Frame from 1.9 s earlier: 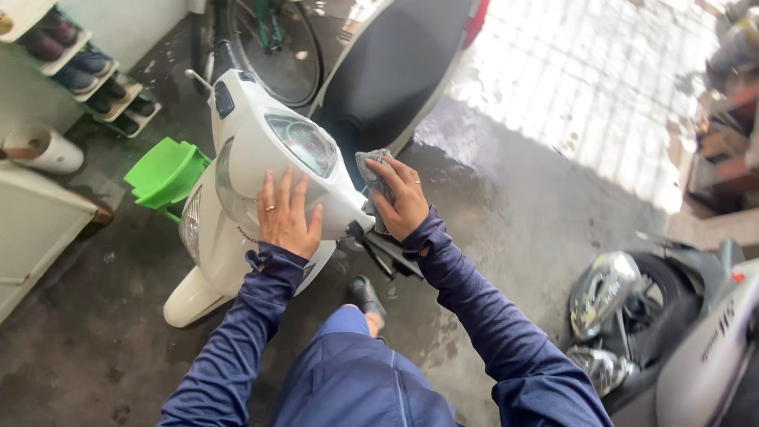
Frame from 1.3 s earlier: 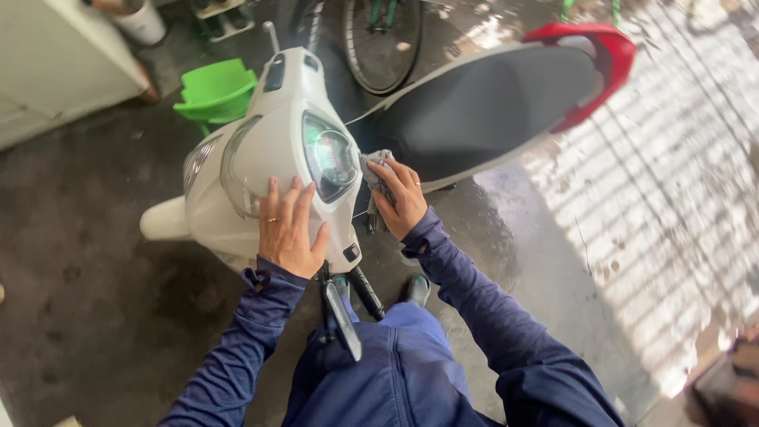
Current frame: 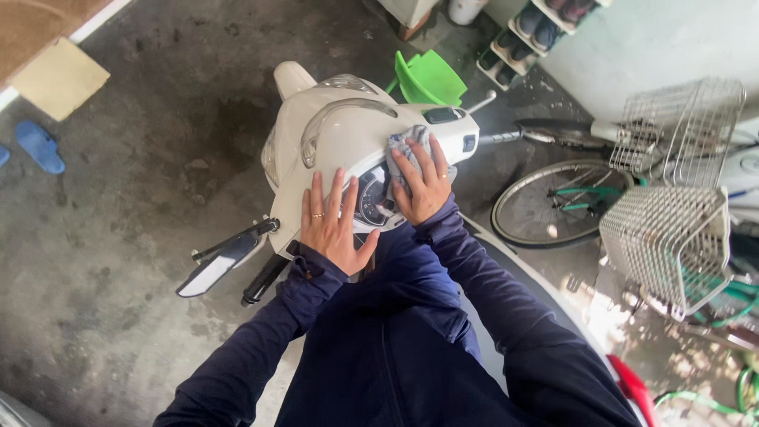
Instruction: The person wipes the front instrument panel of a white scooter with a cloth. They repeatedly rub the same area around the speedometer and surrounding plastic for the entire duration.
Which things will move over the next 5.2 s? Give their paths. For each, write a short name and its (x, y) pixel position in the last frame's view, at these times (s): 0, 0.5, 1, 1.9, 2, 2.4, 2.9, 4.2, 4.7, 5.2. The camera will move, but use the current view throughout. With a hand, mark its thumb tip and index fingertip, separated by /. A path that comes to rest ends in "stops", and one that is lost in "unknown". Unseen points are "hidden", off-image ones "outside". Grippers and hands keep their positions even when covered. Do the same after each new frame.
grey cleaning cloth: (410, 153) (455, 170) (439, 190) (427, 192) (417, 170) (434, 149) (456, 165) (422, 159) (429, 177) (431, 149)
left hand: (377, 232)/(354, 177) (412, 214)/(402, 175) (405, 195)/(398, 162) (390, 200)/(378, 172) stops
right hand: (393, 179)/(393, 152) (437, 198)/(441, 164) (425, 216)/(416, 191) (418, 220)/(402, 204) (405, 193)/(393, 175) (420, 168)/(416, 144) (446, 184)/(443, 157) (410, 178)/(400, 161) (415, 204)/(405, 184) (421, 166)/(415, 143)

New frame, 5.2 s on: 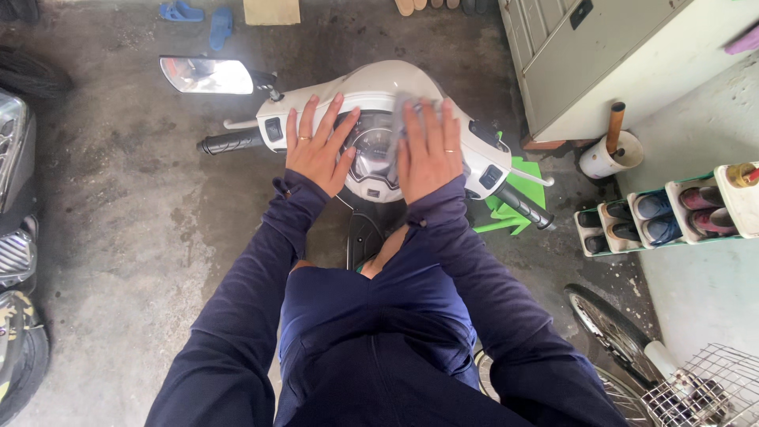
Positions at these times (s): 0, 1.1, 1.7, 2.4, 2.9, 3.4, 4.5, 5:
grey cleaning cloth: (419, 128) (400, 166) (409, 131) (388, 163) (436, 137) (429, 167) (364, 109) (374, 146)
left hand: (354, 148)/(359, 112) (354, 147)/(358, 110) (354, 149)/(358, 111) (352, 148)/(357, 112) (355, 145)/(358, 108) (354, 146)/(359, 112) (393, 137)/(397, 96) (404, 176)/(410, 145)
right hand: (400, 140)/(406, 107) (373, 179)/(372, 147) (379, 147)/(379, 114) (366, 176)/(360, 145) (418, 150)/(431, 116) (408, 179)/(419, 146) (424, 146)/(447, 110) (420, 146)/(446, 110)

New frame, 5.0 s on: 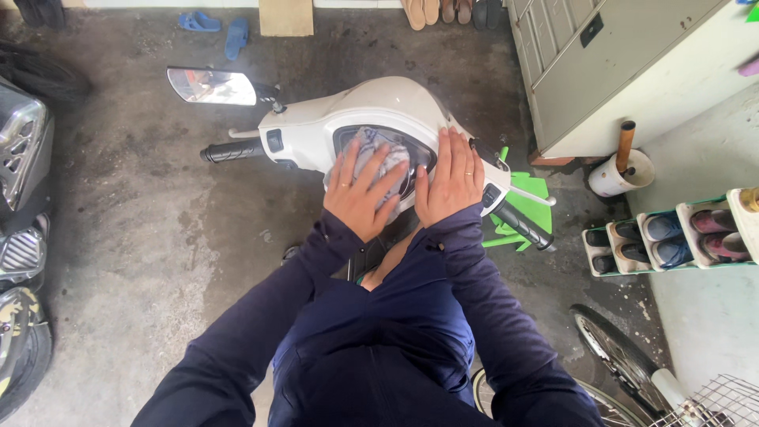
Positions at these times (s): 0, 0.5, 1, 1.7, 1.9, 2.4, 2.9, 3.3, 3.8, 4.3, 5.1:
grey cleaning cloth: (370, 164) (325, 127) (301, 145) (321, 128) (346, 161) (364, 138) (365, 140) (363, 137) (359, 144) (370, 167) (306, 130)
left hand: (399, 195)/(406, 165) (345, 145)/(341, 110) (323, 163)/(320, 129) (343, 139)/(334, 105) (373, 182)/(370, 147) (389, 160)/(393, 122) (386, 159)/(395, 122) (385, 154)/(390, 118) (383, 159)/(390, 124) (396, 194)/(405, 159) (323, 146)/(316, 109)

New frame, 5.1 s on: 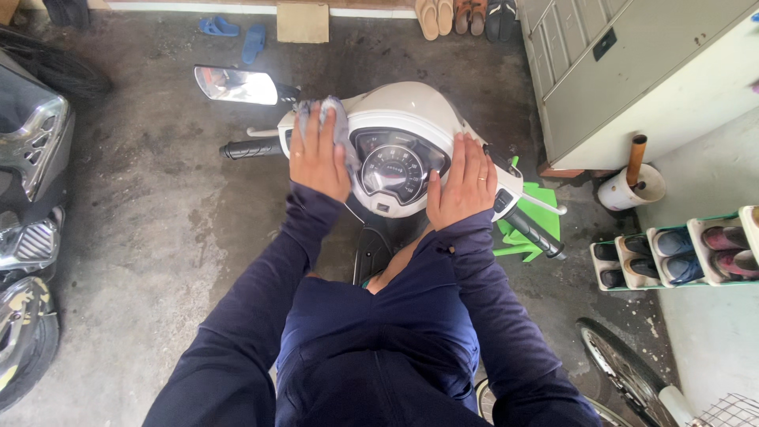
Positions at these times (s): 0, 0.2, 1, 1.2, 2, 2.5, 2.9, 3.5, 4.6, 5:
grey cleaning cloth: (324, 130) (336, 149) (355, 169) (354, 138) (385, 141) (394, 173) (373, 143) (337, 143) (378, 162) (392, 131)
left hand: (339, 146)/(334, 111) (349, 167)/(351, 133) (372, 189)/(371, 157) (371, 159)/(374, 125) (408, 159)/(417, 123) (414, 198)/(427, 166) (390, 160)/(396, 125) (356, 161)/(359, 124) (399, 186)/(404, 150) (412, 157)/(422, 120)

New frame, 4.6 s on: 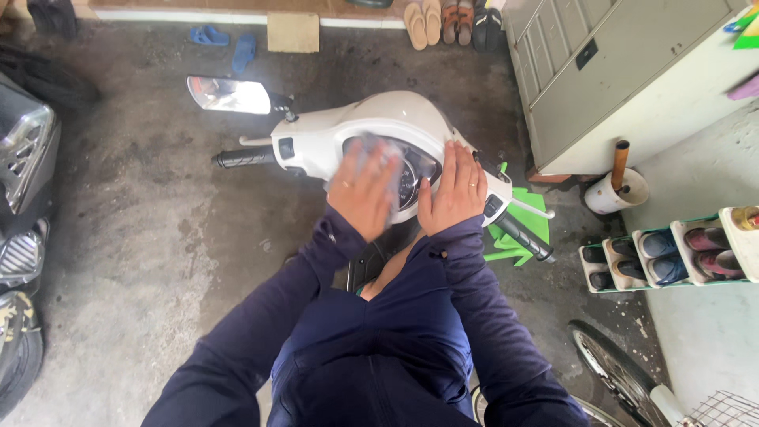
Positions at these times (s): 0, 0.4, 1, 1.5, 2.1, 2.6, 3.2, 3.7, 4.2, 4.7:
grey cleaning cloth: (371, 170) (385, 140) (388, 163) (387, 170) (372, 173) (308, 137) (416, 149) (412, 162) (436, 160) (439, 197)
left hand: (392, 193)/(397, 158) (404, 165)/(414, 129) (407, 183)/(417, 148) (405, 192)/(415, 158) (390, 190)/(397, 156) (320, 150)/(312, 117) (376, 167)/(398, 122) (365, 171)/(371, 137) stops
right hand: (421, 179)/(448, 145) (423, 180)/(449, 145) (423, 180)/(449, 144) (429, 177)/(450, 144) (428, 180)/(448, 146) (426, 179)/(448, 144) (382, 180)/(397, 145) (381, 189)/(388, 153) (409, 178)/(422, 144) (408, 213)/(427, 188)

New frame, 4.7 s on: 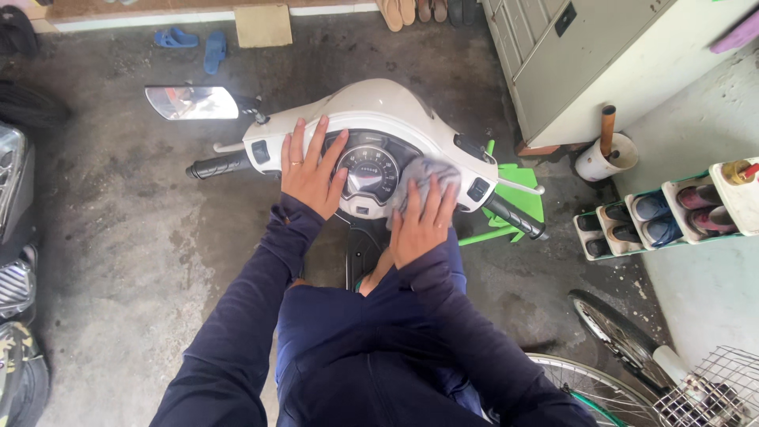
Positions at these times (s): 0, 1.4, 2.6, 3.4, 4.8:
grey cleaning cloth: (425, 187) (397, 135) (401, 153) (421, 183) (391, 147)
right hand: (395, 207)/(412, 179) (374, 153)/(382, 114) (377, 173)/(384, 138) (396, 201)/(413, 171) (369, 162)/(367, 127)

